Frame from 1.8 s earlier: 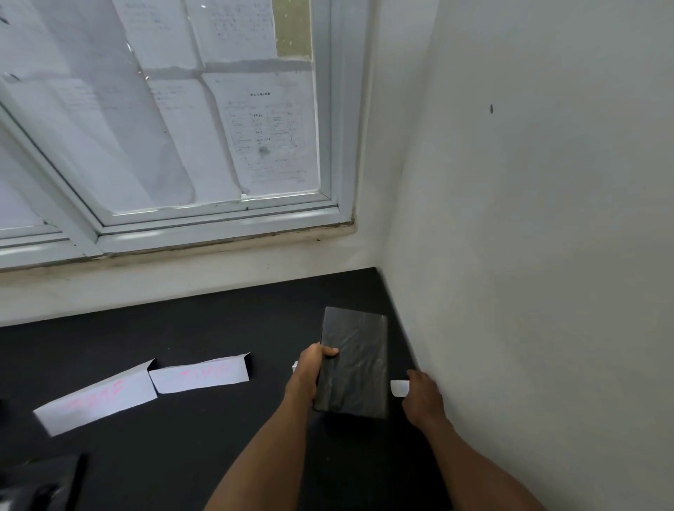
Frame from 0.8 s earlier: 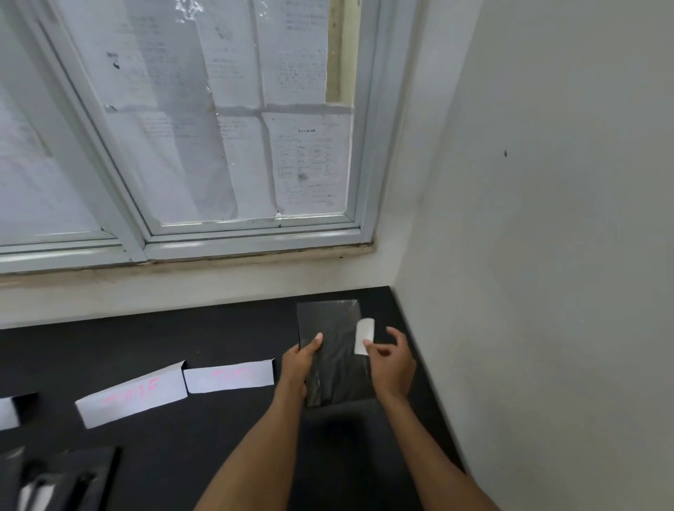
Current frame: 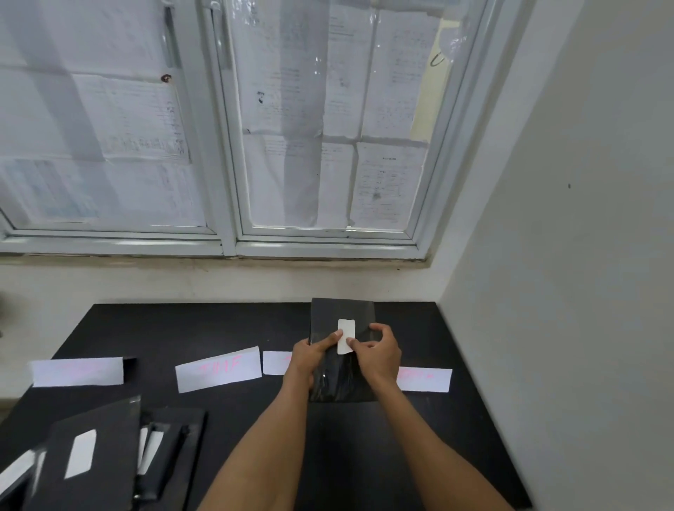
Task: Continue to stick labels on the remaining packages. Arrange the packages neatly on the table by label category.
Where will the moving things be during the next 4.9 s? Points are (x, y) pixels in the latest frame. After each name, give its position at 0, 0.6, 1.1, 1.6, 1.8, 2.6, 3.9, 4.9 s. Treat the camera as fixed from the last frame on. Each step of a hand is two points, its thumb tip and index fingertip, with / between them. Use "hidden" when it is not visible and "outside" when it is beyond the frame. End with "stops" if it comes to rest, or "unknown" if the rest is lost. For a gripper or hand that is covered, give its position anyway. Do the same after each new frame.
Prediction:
flat black wrapped package: (342, 350) (329, 346) (325, 344) (317, 351) (313, 355) (259, 380) (235, 389) (232, 428)
white sticker label: (347, 336) (330, 337) (323, 336) (313, 341) (313, 344) (259, 371) (231, 377) (238, 417)
left hand: (347, 335)/(337, 342) (328, 331)/(321, 335) (320, 319)/(311, 335) (315, 333)/(305, 339) (310, 363)/(300, 340) (243, 393)/(250, 365) (233, 360)/(226, 373) (182, 369)/(191, 353)
right hand: (349, 338)/(369, 327) (327, 337)/(352, 323) (320, 352)/(333, 312) (315, 361)/(323, 320) (313, 362)/(325, 326) (262, 388)/(273, 353) (230, 386)/(242, 357) (253, 428)/(255, 420)

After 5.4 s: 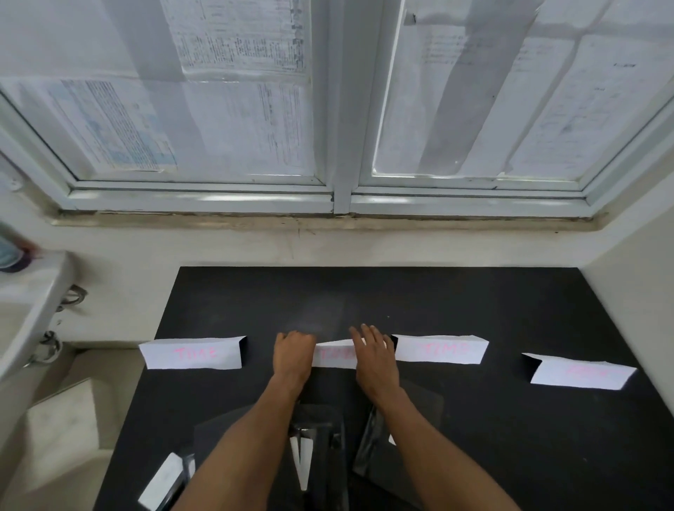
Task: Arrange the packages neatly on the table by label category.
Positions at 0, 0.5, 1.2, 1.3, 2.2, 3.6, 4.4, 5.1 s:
flat black wrapped package: (392, 443) (392, 443) (414, 445) (433, 443) (516, 295) (450, 226) (277, 226) (217, 289)
white sticker label: (392, 439) (392, 439) (412, 435) (429, 434) (509, 286) (452, 225) (280, 227) (219, 289)
left hand: (301, 347)/(308, 345) (303, 354)/(300, 322) (394, 425)/(384, 422) (408, 430)/(400, 429) (528, 246)/(486, 268) (443, 237)/(413, 217) (257, 234)/(235, 214) (183, 290)/(176, 280)
right hand: (360, 358)/(354, 325) (366, 359)/(368, 338) (425, 419)/(439, 426) (430, 418)/(444, 424) (536, 280)/(529, 278) (483, 218)/(494, 214) (302, 234)/(321, 217) (237, 293)/(238, 295)

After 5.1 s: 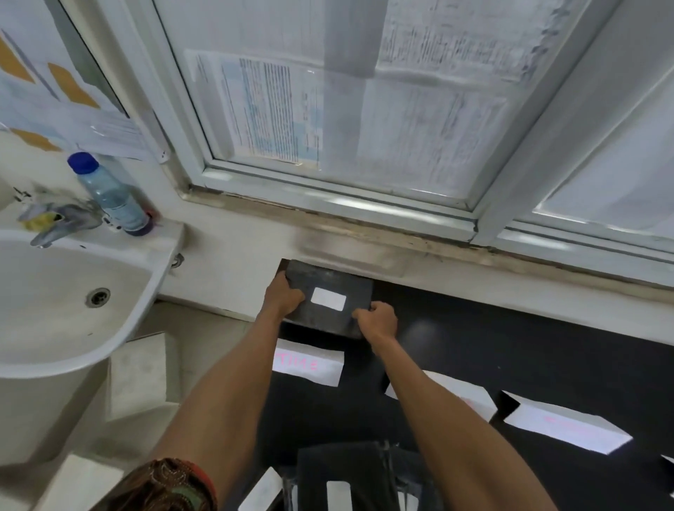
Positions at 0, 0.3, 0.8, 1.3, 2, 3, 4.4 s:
large flat black labeled package: (339, 482) (339, 482) (339, 482) (339, 482) (349, 508) (357, 507) outside
left hand: (301, 297)/(291, 282) (297, 298)/(291, 294) (293, 308)/(294, 297) (299, 346)/(284, 323) outside/(298, 507) outside/(324, 481) outside
right hand: (356, 314)/(357, 316) (343, 318)/(345, 317) (333, 320)/(353, 310) (341, 367)/(350, 344) outside/(376, 446) (400, 510)/(399, 477) outside

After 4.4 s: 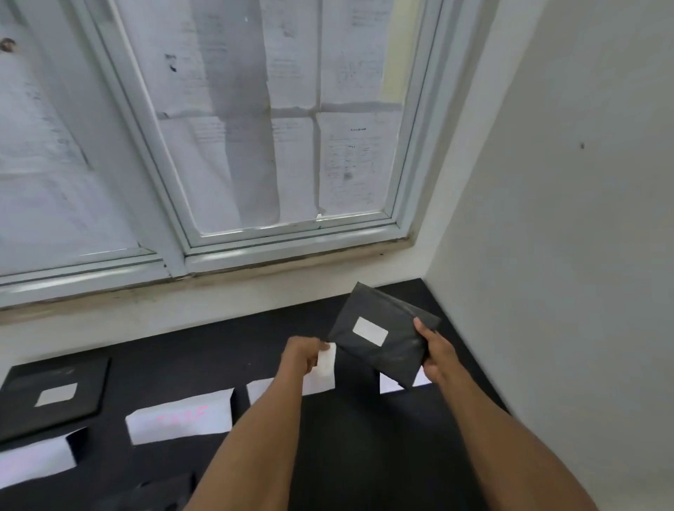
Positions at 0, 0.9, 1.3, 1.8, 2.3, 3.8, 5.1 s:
large flat black labeled package: (381, 334) (397, 327) (396, 320) (391, 317) stops
white sticker label: (324, 358) (346, 352) (326, 364) (180, 460) outside outside outside
glossy black plastic packet: hidden hidden outside outside outside outside (5, 407)
left hand: (327, 344)/(319, 353) (360, 343)/(349, 345) (338, 349)/(328, 357) (178, 446)/(183, 438) outside outside outside
right hand: (407, 321)/(407, 327) (417, 300)/(423, 305) (401, 311)/(420, 301) (196, 404)/(199, 395) outside outside (12, 407)/(47, 381)

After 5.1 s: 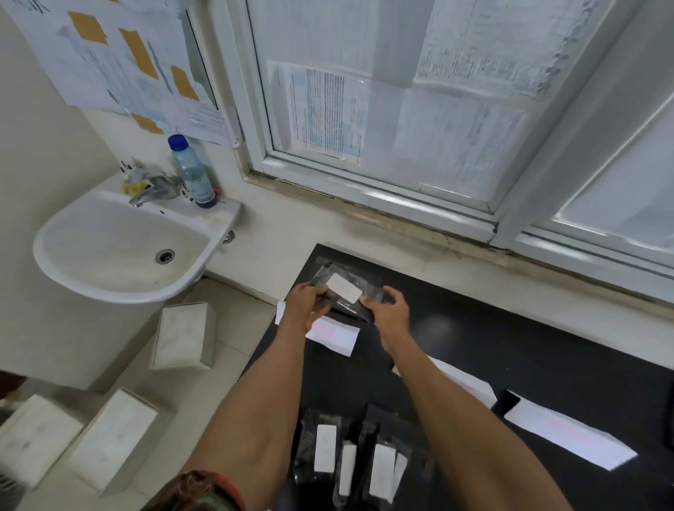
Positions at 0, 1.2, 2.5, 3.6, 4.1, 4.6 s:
small black labeled box: (283, 427) (283, 427) (278, 441) (458, 418) (486, 348) (462, 326)
left hand: (328, 293)/(323, 287) (318, 282)/(313, 275) (267, 468)/(262, 457) (440, 411)/(446, 400) (472, 344)/(471, 331) (442, 328)/(448, 314)
right hand: (362, 300)/(379, 289) (361, 287)/(372, 283) (285, 464)/(288, 449) (469, 418)/(472, 397) (497, 356)/(496, 337) (468, 336)/(467, 318)

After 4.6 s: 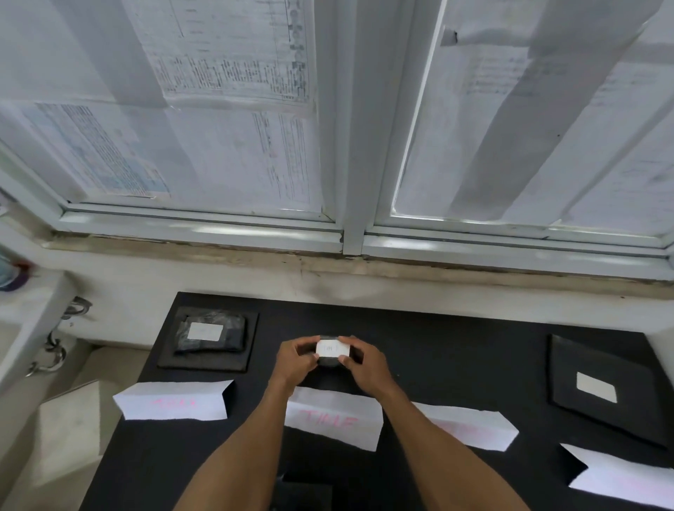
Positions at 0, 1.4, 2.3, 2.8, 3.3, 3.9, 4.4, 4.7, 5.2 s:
small slim black labeled packet: hidden outside (287, 498) (290, 489) (313, 437) (321, 370) (328, 340) (316, 330) (281, 341)
left hand: (314, 360)/(320, 341) outside outside outside outside/(275, 463) (290, 416)/(295, 380) (302, 370)/(307, 344) (285, 365)/(290, 337) (238, 396)/(242, 361)
right hand: (342, 361)/(339, 340) outside outside outside outside/(316, 471) (323, 419)/(324, 383) (333, 373)/(337, 344) (319, 365)/(323, 335) (279, 397)/(282, 358)

